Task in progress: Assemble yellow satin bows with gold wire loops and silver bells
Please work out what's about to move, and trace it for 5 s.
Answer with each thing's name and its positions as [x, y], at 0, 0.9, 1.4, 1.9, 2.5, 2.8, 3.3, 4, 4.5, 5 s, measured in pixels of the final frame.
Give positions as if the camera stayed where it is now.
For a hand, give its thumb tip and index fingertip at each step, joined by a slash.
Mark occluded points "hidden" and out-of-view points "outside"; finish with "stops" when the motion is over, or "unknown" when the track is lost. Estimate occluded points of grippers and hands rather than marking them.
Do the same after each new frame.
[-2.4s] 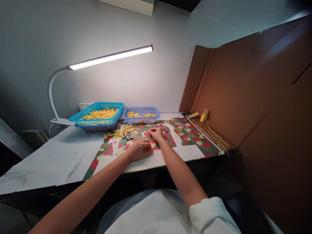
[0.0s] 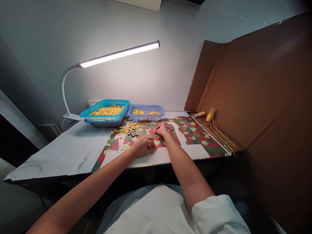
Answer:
thin gold wire loop: hidden hidden hidden [151, 121] [150, 130] stops
left hand: [155, 147]/[155, 150] [140, 134]/[141, 134] [138, 134]/[138, 135] [140, 129]/[134, 119] [142, 129]/[143, 134] [144, 129]/[145, 133] [149, 130]/[149, 129] stops

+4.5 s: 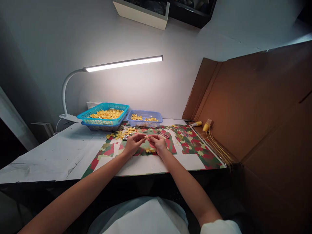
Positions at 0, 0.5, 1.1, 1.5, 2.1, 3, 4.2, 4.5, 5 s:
left hand: [148, 139]/[147, 137] [148, 139]/[146, 137] [148, 139]/[146, 137] [146, 139]/[144, 137] [145, 139]/[145, 138] [144, 140]/[146, 140] [148, 141]/[148, 143] stops
right hand: [149, 136]/[150, 136] [148, 136]/[150, 136] [147, 135]/[150, 137] [146, 138]/[148, 140] [148, 139]/[148, 141] [147, 140]/[147, 142] [148, 143]/[149, 141] [149, 142]/[150, 143] [148, 143]/[150, 144]

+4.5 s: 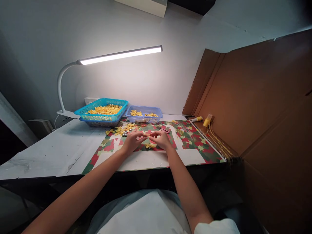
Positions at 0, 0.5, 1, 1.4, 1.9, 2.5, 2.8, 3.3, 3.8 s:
left hand: [148, 137]/[147, 138] [149, 137]/[148, 138] [149, 137]/[147, 140] [150, 148]/[146, 144] [152, 145]/[148, 146] [150, 138]/[148, 140] stops

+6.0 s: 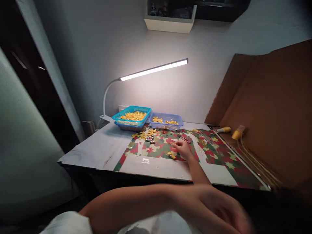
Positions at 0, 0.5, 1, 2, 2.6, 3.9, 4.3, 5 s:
yellow satin bow: [172, 155] [173, 155] [168, 141] [169, 142] [169, 142] [168, 140] stops
thin gold wire loop: [171, 144] [178, 157] [169, 139] [170, 141] [169, 141] [168, 139] [166, 138] hidden
left hand: [210, 216]/[215, 219] [174, 154]/[165, 154] [170, 137]/[165, 141] [171, 146]/[170, 142] [169, 144]/[169, 142] [166, 140]/[163, 138] [164, 138]/[165, 137] [166, 137]/[166, 135]
right hand: [171, 144]/[173, 147] [178, 159]/[179, 159] [168, 139]/[170, 142] [169, 143]/[171, 146] [169, 143]/[171, 146] unknown

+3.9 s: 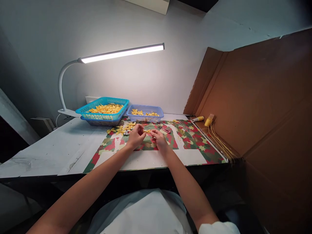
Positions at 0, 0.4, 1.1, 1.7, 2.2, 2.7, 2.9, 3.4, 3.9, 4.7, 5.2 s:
yellow satin bow: [149, 133] [145, 133] [146, 133] [151, 134] [150, 134] [147, 134] [147, 133] [146, 132] [146, 128] [151, 135] [153, 139]
left hand: [146, 133]/[143, 131] [144, 132]/[145, 130] [145, 130]/[146, 128] [148, 136]/[151, 132] [147, 132]/[150, 128] [144, 132]/[149, 132] [142, 132]/[148, 131] [142, 131]/[145, 129] [146, 127]/[147, 126] [150, 137]/[151, 134] [150, 141]/[154, 139]

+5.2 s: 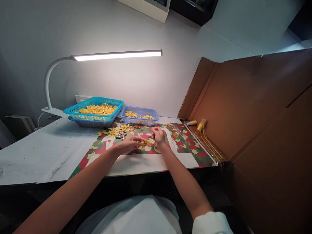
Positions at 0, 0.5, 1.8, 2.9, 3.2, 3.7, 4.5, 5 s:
yellow satin bow: [147, 143] [147, 144] [141, 135] [141, 134] [141, 135] [142, 135] stops
left hand: [144, 145]/[147, 143] [144, 146]/[146, 144] [139, 136]/[138, 134] [139, 137]/[138, 135] stops
right hand: [152, 129]/[154, 130] [146, 128]/[149, 130] [146, 137]/[146, 138] stops

